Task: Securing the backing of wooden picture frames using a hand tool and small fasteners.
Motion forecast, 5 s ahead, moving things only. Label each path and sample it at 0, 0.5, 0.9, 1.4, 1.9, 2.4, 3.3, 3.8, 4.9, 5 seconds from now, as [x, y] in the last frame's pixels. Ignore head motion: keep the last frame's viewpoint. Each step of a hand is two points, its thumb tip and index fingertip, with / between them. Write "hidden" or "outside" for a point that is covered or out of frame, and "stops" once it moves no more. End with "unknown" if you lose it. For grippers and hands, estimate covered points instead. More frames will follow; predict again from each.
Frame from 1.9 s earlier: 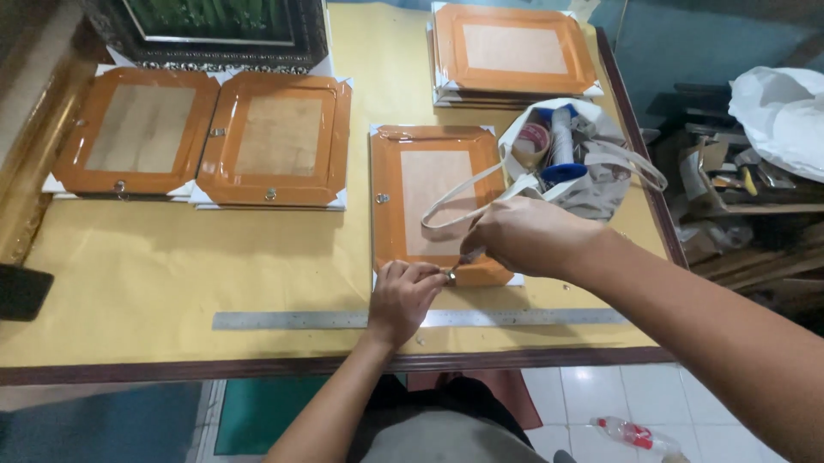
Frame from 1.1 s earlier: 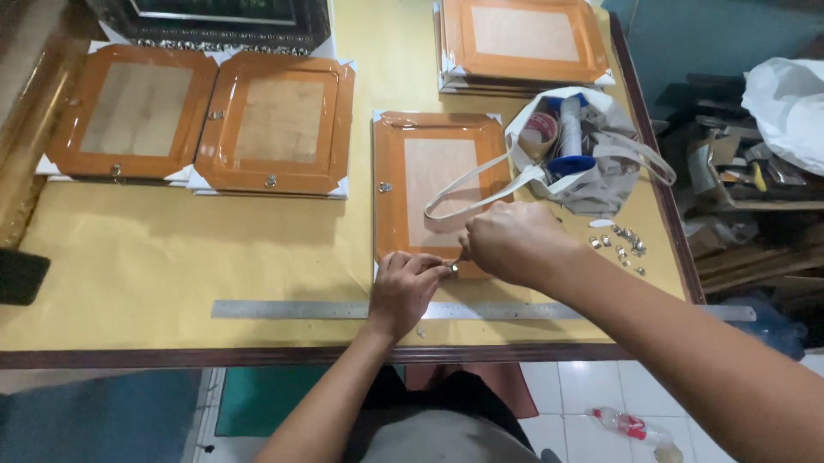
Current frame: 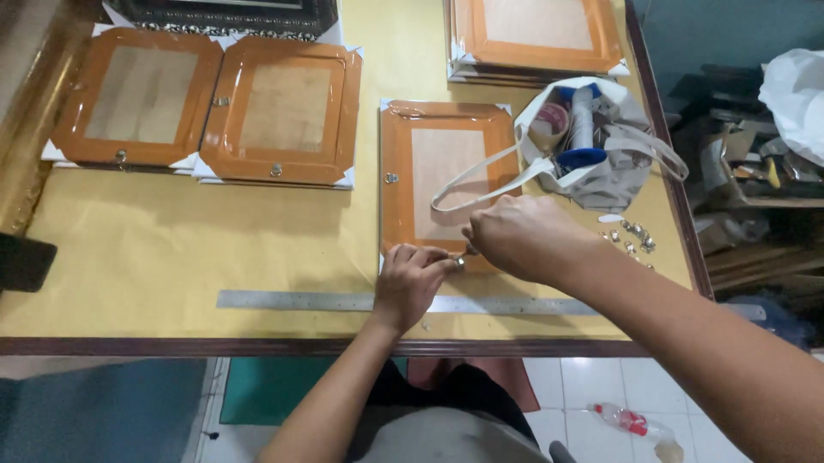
small screwdriver with clear and red handle: [471, 250] [475, 247] [478, 246] [484, 248] [501, 248] [497, 239] [491, 235] [489, 230] stops
right hand: [478, 236]/[487, 243] [492, 236]/[481, 237] [495, 237]/[498, 247] [503, 245]/[490, 253] [529, 247]/[492, 252] [508, 245]/[513, 226] [491, 223]/[523, 230] [526, 211]/[523, 215] [522, 225]/[489, 220] [504, 227]/[485, 240]

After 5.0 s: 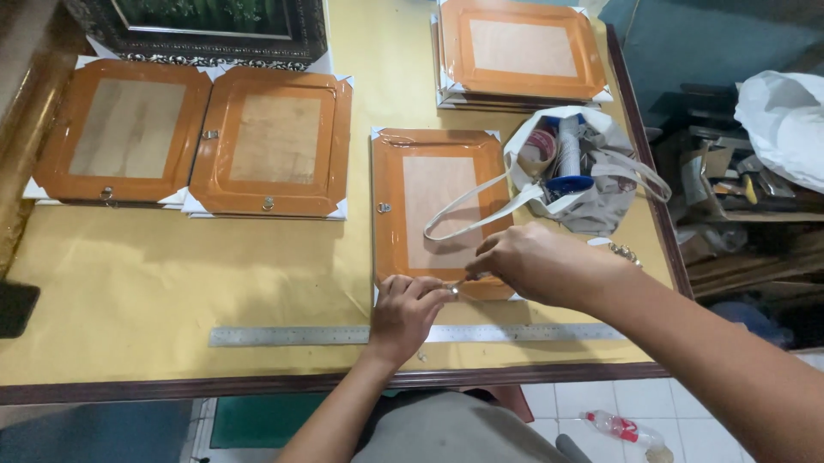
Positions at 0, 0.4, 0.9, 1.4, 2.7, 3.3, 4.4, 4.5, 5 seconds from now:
right hand: [494, 270]/[476, 281] [515, 281]/[488, 251] [510, 292]/[482, 245] [512, 274]/[475, 238] [487, 270]/[498, 279] [493, 267]/[503, 275] [475, 269]/[510, 277] [500, 285]/[493, 249] [500, 283]/[492, 243]

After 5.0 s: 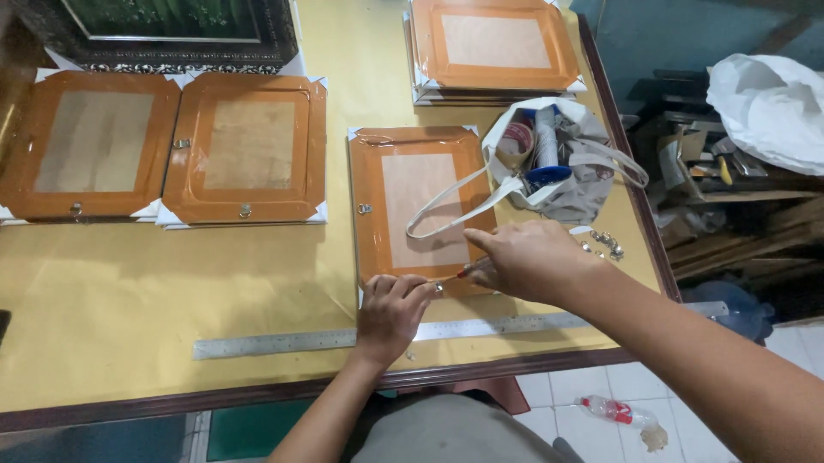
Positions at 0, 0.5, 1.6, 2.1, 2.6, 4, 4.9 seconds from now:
right hand: [480, 278]/[471, 238] [453, 272]/[474, 259] [485, 269]/[461, 242] [477, 253]/[481, 238] [477, 274]/[472, 245] [487, 256]/[484, 257] [493, 271]/[470, 281]

